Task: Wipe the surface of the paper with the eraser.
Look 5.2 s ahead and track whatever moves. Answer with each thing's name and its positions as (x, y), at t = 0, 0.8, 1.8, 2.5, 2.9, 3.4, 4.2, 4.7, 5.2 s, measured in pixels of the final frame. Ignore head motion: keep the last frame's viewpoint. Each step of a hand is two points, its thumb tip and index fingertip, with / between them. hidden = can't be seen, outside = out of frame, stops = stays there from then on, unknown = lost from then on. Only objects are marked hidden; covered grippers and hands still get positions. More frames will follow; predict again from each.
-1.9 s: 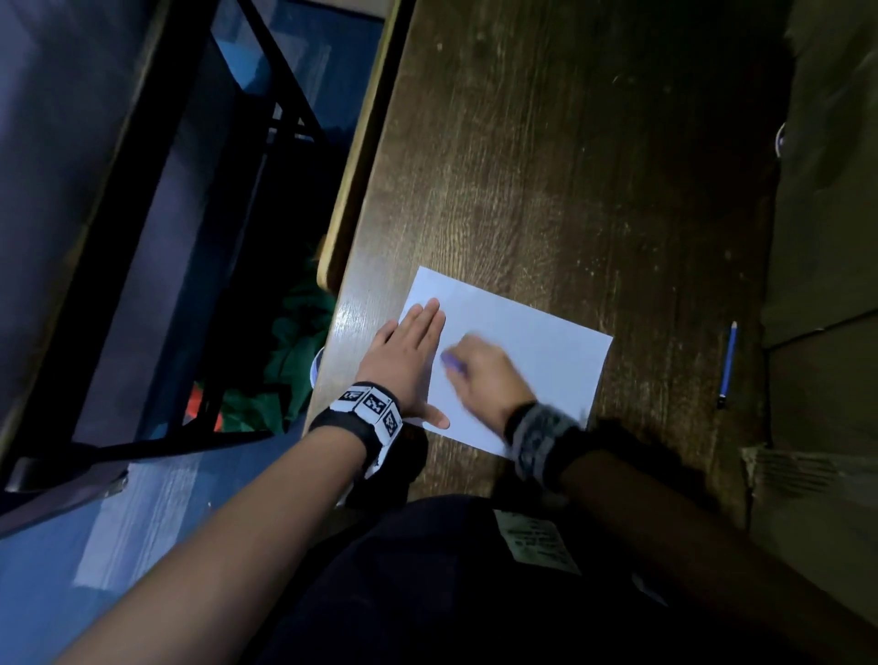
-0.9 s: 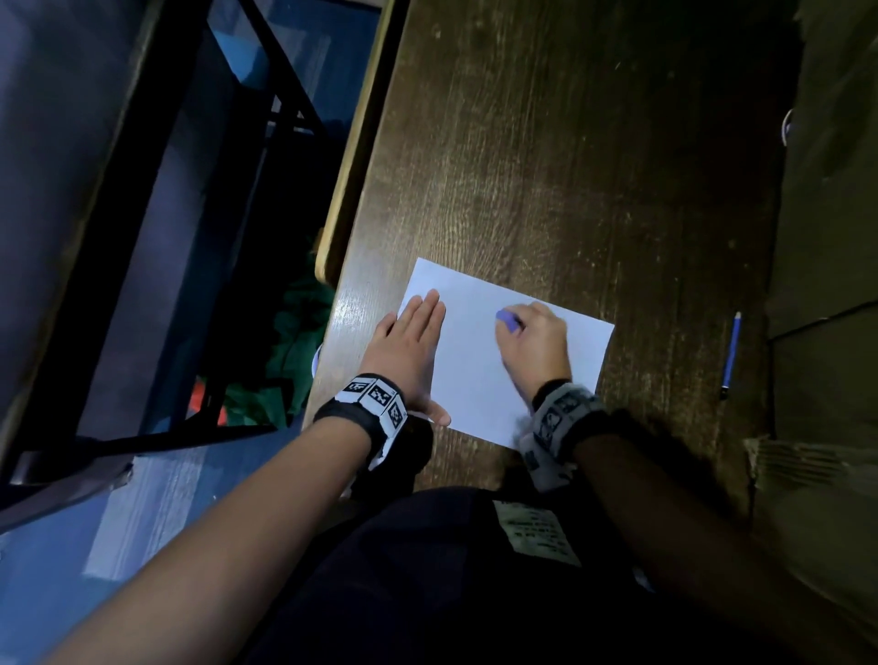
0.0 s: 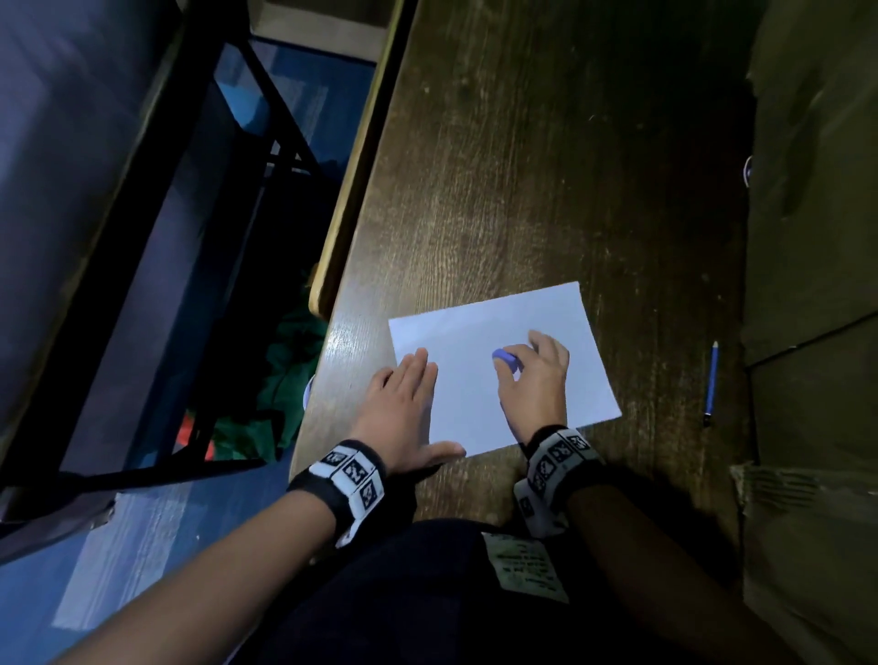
purple eraser: (505, 358) (471, 362) (487, 355) (481, 353) (477, 346) (449, 379) (435, 418) (483, 356) (465, 382)
left hand: (467, 445)/(433, 357) (430, 432)/(441, 336) (433, 434)/(443, 330) (433, 433)/(442, 330) (433, 437)/(442, 329) stops
right hand: (503, 361)/(501, 358) (466, 364)/(466, 363) (483, 354)/(482, 354) (478, 353)/(474, 355) (474, 346)/(472, 346) (446, 383)/(449, 392) (436, 419)/(437, 427) (479, 354)/(477, 355) (463, 378)/(464, 383)

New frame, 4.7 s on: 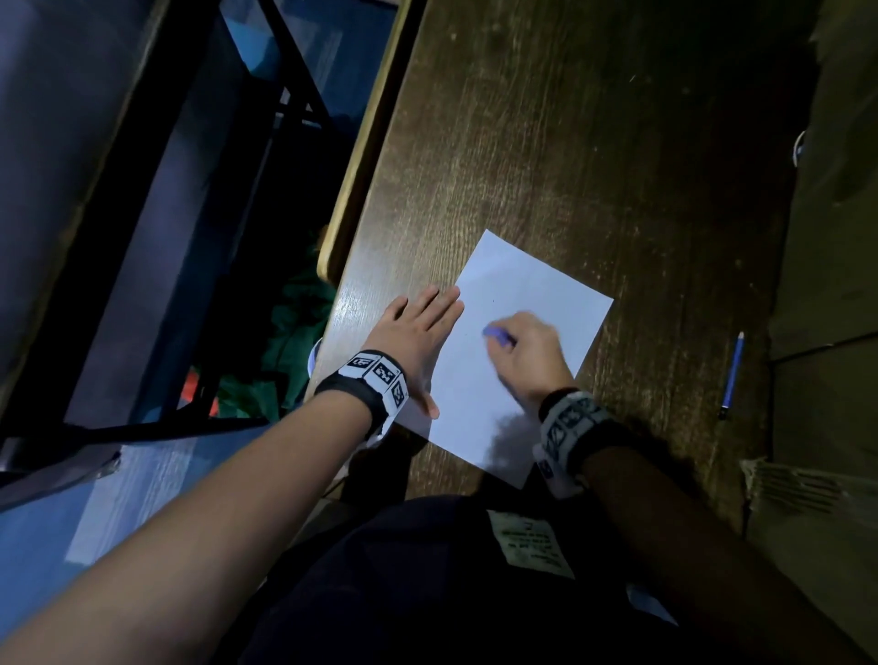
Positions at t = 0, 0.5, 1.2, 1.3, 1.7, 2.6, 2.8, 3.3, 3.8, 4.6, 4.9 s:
purple eraser: (497, 335) (477, 360) (492, 337) (446, 403) (448, 381) (498, 302) (450, 379) (472, 329) (491, 314) (496, 316) (497, 306)
right hand: (493, 332)/(490, 332) (475, 356)/(475, 360) (489, 336)/(488, 337) (444, 398)/(446, 405) (446, 384)/(447, 391) (496, 299)/(493, 302) (447, 381)/(455, 391) (467, 329)/(468, 336) (487, 314)/(486, 315) (492, 318)/(490, 316) (493, 305)/(491, 302)

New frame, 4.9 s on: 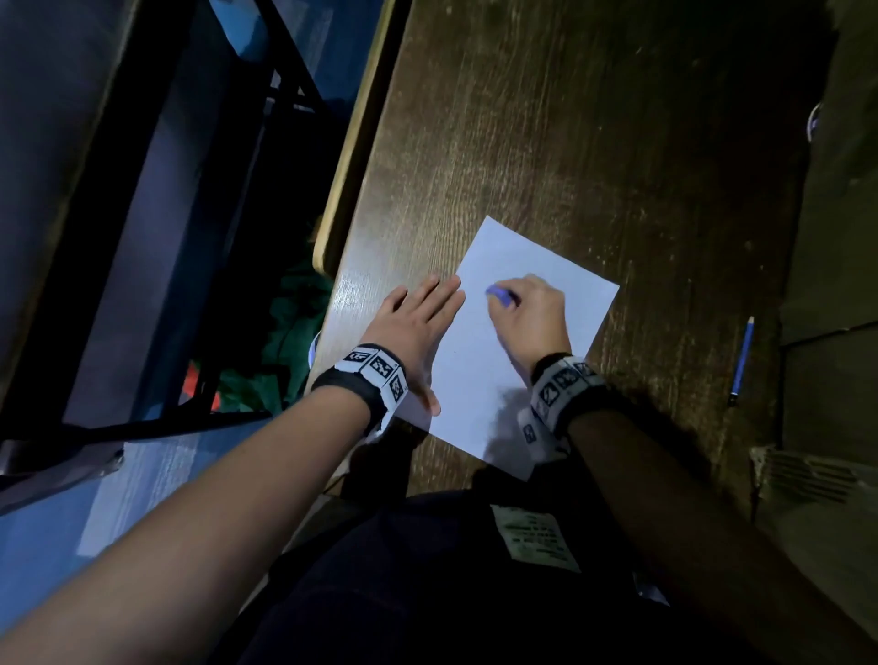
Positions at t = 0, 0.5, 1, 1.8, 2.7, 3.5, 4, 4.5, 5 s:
white sheet of paper: (503, 343) (503, 343) (503, 343) (503, 343) (503, 343) (500, 350) (486, 354) stops
purple eraser: (499, 295) (464, 339) (462, 353) (478, 318) (505, 306) (523, 315) (485, 324) (448, 372) (467, 315)
left hand: (440, 412)/(455, 287) (441, 409)/(455, 284) (439, 411)/(455, 287) (440, 412)/(457, 288) (441, 412)/(456, 288) (461, 456)/(451, 384) (459, 399)/(440, 287) (462, 406)/(437, 286) (461, 407)/(438, 286)
right hand: (495, 294)/(493, 291) (459, 341)/(459, 346) (458, 354)/(461, 360) (473, 317)/(471, 320) (502, 307)/(499, 302) (520, 321)/(518, 321) (482, 325)/(479, 313) (447, 372)/(444, 371) (462, 318)/(460, 325)

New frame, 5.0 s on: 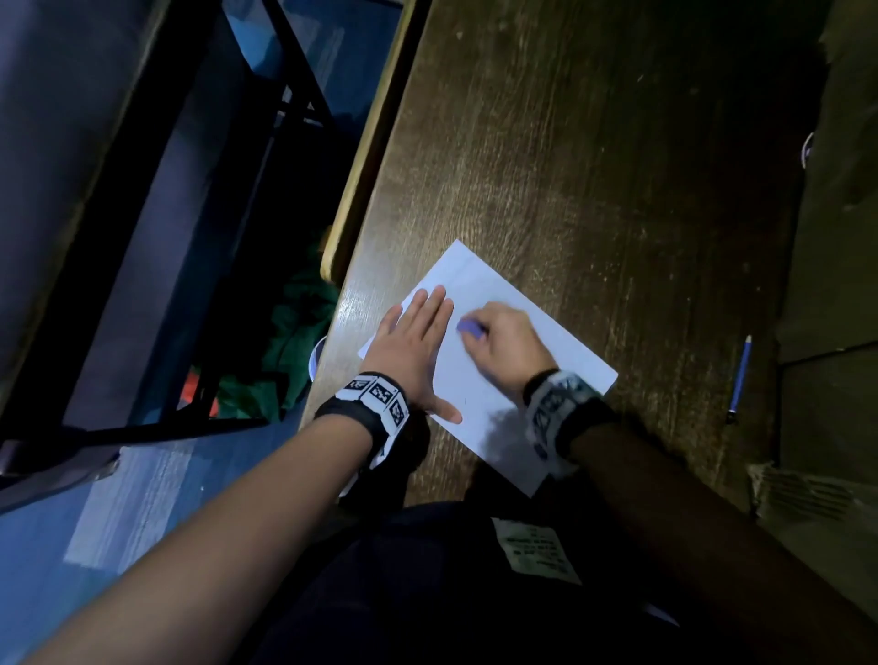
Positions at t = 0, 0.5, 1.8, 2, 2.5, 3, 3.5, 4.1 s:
purple eraser: (471, 328) (477, 310) (451, 363) (469, 325) (444, 378) (482, 301) (470, 325) (464, 337)
right hand: (465, 331)/(464, 337) (473, 310)/(471, 311) (449, 367)/(452, 375) (464, 326)/(461, 329) (441, 381)/(446, 389) (478, 303)/(476, 309) (467, 326)/(465, 326) (459, 335)/(458, 339)

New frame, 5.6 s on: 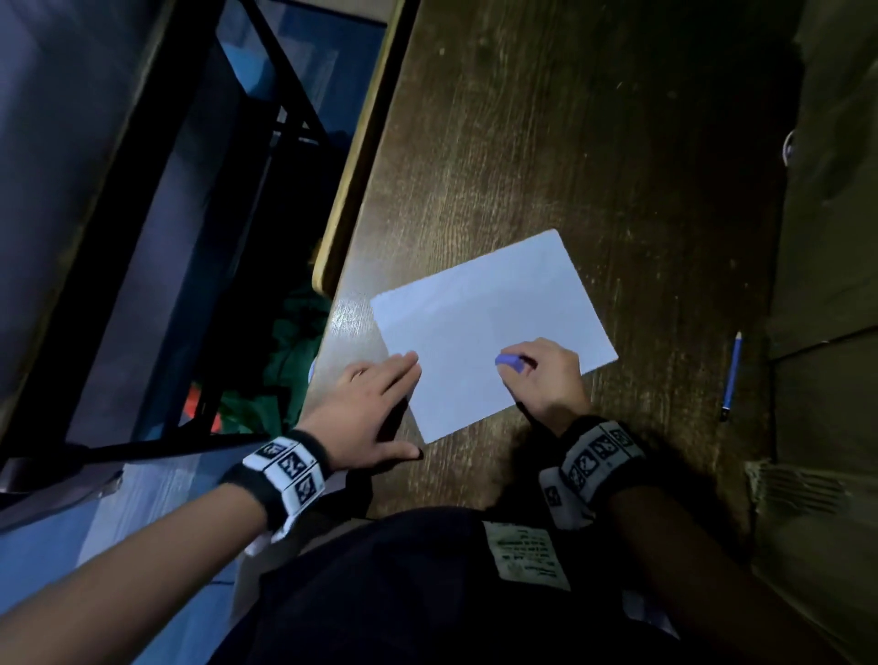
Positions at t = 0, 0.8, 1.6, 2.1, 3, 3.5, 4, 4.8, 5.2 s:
white sheet of paper: (492, 335) (483, 322) (483, 322) (483, 322) (483, 322) (469, 328) (469, 338) stops
purple eraser: (509, 362) (489, 337) (442, 353) (458, 334) (496, 312) (506, 397) (440, 361) (421, 338) (439, 310)
left hand: (423, 450)/(414, 367) (456, 425)/(419, 312) (456, 425)/(420, 311) (456, 425)/(425, 310) (456, 426)/(426, 310) (439, 449)/(436, 388) (432, 420)/(408, 305) stops
right hand: (510, 365)/(506, 369) (486, 340)/(484, 338) (437, 356)/(435, 365) (452, 335)/(451, 339) (493, 311)/(489, 311) (502, 404)/(499, 400) (437, 361)/(432, 367) (418, 340)/(421, 350) (436, 313)/(438, 322)

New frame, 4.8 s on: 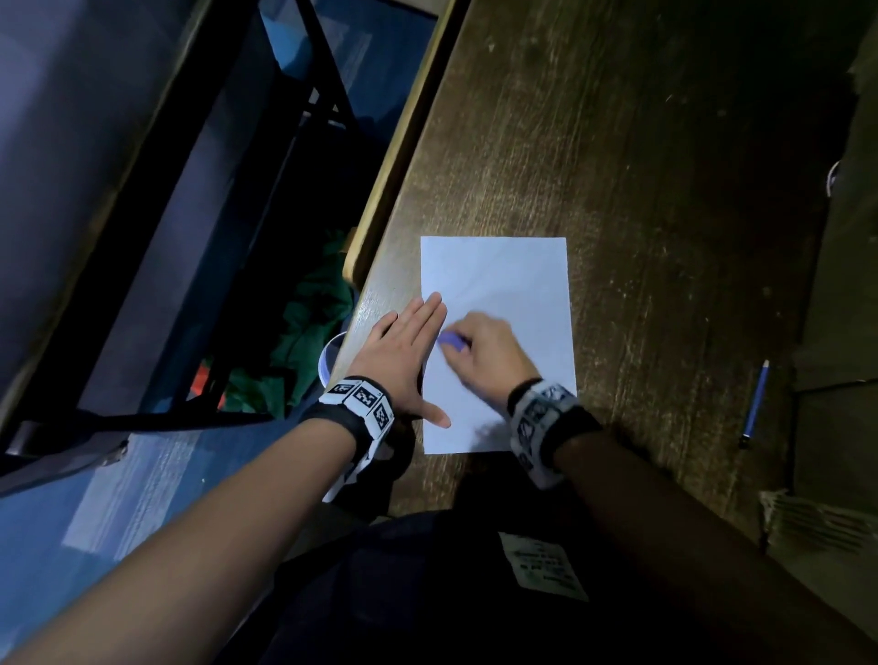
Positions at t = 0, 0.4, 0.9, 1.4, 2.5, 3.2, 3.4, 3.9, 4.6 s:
white sheet of paper: (498, 343) (498, 343) (498, 343) (498, 343) (508, 320) (491, 360) stops
purple eraser: (450, 339) (470, 312) (478, 312) (436, 372) (530, 367) (501, 346) (482, 362) (478, 383) (466, 405)
left hand: (453, 422)/(438, 303) (452, 422)/(439, 303) (452, 423)/(438, 304) (453, 422)/(438, 303) (457, 448)/(445, 350) (461, 424)/(465, 312) (466, 428)/(468, 311) stops
right hand: (446, 340)/(448, 350) (467, 314)/(468, 323) (475, 314)/(470, 326) (436, 378)/(445, 390) (527, 369)/(525, 370) (496, 346)/(493, 340) (478, 361)/(474, 361) (473, 383)/(473, 389) (464, 404)/(464, 407)

